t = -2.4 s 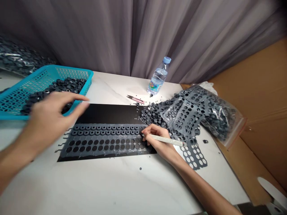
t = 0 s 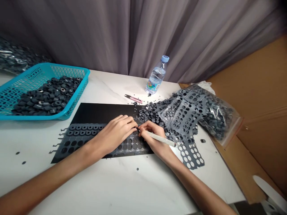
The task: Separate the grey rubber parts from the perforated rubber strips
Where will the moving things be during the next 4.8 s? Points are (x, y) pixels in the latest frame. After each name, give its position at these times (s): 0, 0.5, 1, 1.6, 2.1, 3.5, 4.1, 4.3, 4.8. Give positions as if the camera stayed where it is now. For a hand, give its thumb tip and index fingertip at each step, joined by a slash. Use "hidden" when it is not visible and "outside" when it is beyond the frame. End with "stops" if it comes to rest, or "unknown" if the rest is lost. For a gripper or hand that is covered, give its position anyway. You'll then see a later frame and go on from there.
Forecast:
small grey rubber ring: hidden hidden hidden hidden hidden (132, 128) (134, 127) (135, 128) (112, 98)

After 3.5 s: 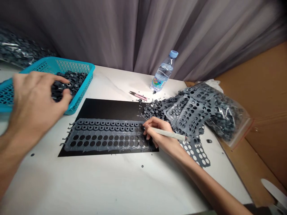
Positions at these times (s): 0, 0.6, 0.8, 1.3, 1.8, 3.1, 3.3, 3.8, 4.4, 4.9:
white pen-shaped craft knife: (167, 133) (161, 132) (162, 132) (162, 133) (163, 138) (162, 136) (161, 135) (161, 137) (167, 134) (164, 136)
small grey rubber ring: (137, 125) (139, 125) (139, 126) (118, 94) hidden hidden hidden hidden hidden hidden
small grey rubber ring: hidden hidden hidden hidden (132, 129) (134, 129) (133, 129) (134, 129) (122, 117) (132, 128)
left hand: (74, 93)/(72, 83) (137, 125)/(139, 125) (138, 126)/(139, 125) (120, 94)/(118, 93) unknown
right hand: (145, 127)/(144, 129) (143, 125)/(142, 127) (144, 126)/(143, 127) (144, 128)/(143, 129) (143, 130)/(142, 131) (141, 131)/(140, 131) (140, 130)/(140, 130) (139, 131)/(138, 133) (145, 123)/(144, 126) (144, 123)/(144, 127)

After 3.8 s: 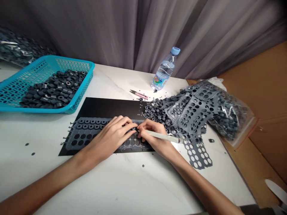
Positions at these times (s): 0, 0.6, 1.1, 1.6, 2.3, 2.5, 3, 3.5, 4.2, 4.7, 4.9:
white pen-shaped craft knife: (162, 136) (168, 134) (165, 135) (165, 136) (163, 132) (162, 132) (160, 131) (161, 130) (163, 132) stops
small grey rubber ring: (135, 128) (122, 116) (133, 127) (134, 128) hidden hidden hidden hidden hidden hidden hidden
small grey rubber ring: hidden hidden hidden hidden (132, 123) (132, 123) (133, 123) (134, 124) (118, 103) (130, 123) (131, 122)
left hand: (133, 130)/(136, 130) (120, 114)/(123, 113) (130, 125)/(137, 125) (131, 127)/(136, 126) (61, 84)/(61, 79) (63, 86)/(64, 76) (132, 123)/(133, 123) (135, 125)/(137, 123) (119, 102)/(119, 102) (128, 118)/(134, 119) (128, 120)/(134, 120)
right hand: (139, 130)/(139, 132) (145, 122)/(145, 125) (145, 122)/(144, 126) (144, 123)/(144, 127) (141, 123)/(141, 129) (140, 123)/(140, 122) (140, 123)/(140, 126) (139, 122)/(140, 126) (141, 121)/(142, 125) (144, 119)/(145, 123) (143, 121)/(142, 125)

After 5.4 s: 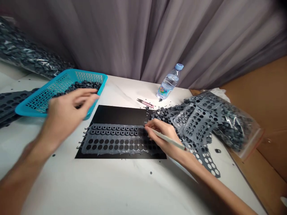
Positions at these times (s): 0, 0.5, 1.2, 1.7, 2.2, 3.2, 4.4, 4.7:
left hand: (99, 99)/(100, 96) (130, 124)/(131, 123) (137, 135)/(138, 134) (137, 133)/(139, 132) (136, 134)/(140, 134) (136, 132)/(139, 133) (133, 124)/(138, 127) (135, 126)/(139, 129)
right hand: (147, 129)/(146, 131) (144, 135)/(144, 135) (145, 136)/(144, 137) (145, 134)/(144, 135) (143, 135)/(143, 136) (142, 135)/(142, 136) (149, 124)/(148, 128) (147, 126)/(146, 130)

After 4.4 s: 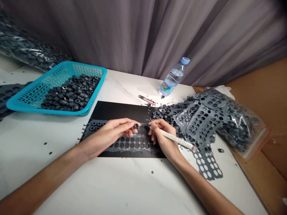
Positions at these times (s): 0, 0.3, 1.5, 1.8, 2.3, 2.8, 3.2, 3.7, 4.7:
white pen-shaped craft knife: (175, 139) (172, 140) (166, 142) (165, 141) (166, 140) (168, 138) (166, 138) (164, 138) (168, 137)
left hand: (135, 122)/(140, 125) (136, 124)/(141, 127) (137, 126)/(142, 126) (136, 125)/(141, 126) (138, 127)/(143, 127) (96, 92)/(93, 89) (121, 111)/(121, 110) (139, 129)/(141, 127) (136, 123)/(140, 123)
right hand: (151, 122)/(150, 126) (149, 124)/(148, 128) (146, 127)/(143, 128) (146, 128)/(143, 131) (146, 127)/(145, 127) (148, 124)/(148, 128) (145, 130)/(145, 131) (144, 130)/(144, 132) (149, 123)/(148, 125)

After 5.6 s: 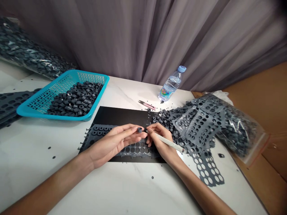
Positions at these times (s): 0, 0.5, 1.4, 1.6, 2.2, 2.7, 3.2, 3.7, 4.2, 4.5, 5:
white pen-shaped craft knife: (167, 142) (163, 142) (164, 148) (162, 150) (160, 148) (159, 150) (162, 146) (159, 142) (158, 142) (162, 140) (156, 145)
small grey rubber ring: hidden hidden hidden hidden hidden hidden (133, 130) (133, 130) (129, 115) hidden hidden
left hand: (136, 128)/(141, 128) (133, 126)/(139, 129) (104, 106)/(104, 104) (131, 134)/(134, 132) (133, 137)/(136, 135) (132, 129)/(133, 132) (85, 97)/(84, 95) (128, 124)/(131, 123) (128, 115)/(130, 116) (85, 96)/(86, 93) (127, 133)/(130, 134)
right hand: (148, 128)/(148, 131) (146, 130)/(145, 130) (145, 134)/(145, 135) (141, 138)/(140, 141) (140, 138)/(139, 141) (140, 141)/(139, 143) (142, 134)/(142, 136) (140, 133)/(140, 135) (140, 134)/(140, 137) (142, 129)/(142, 132) (137, 136)/(136, 139)

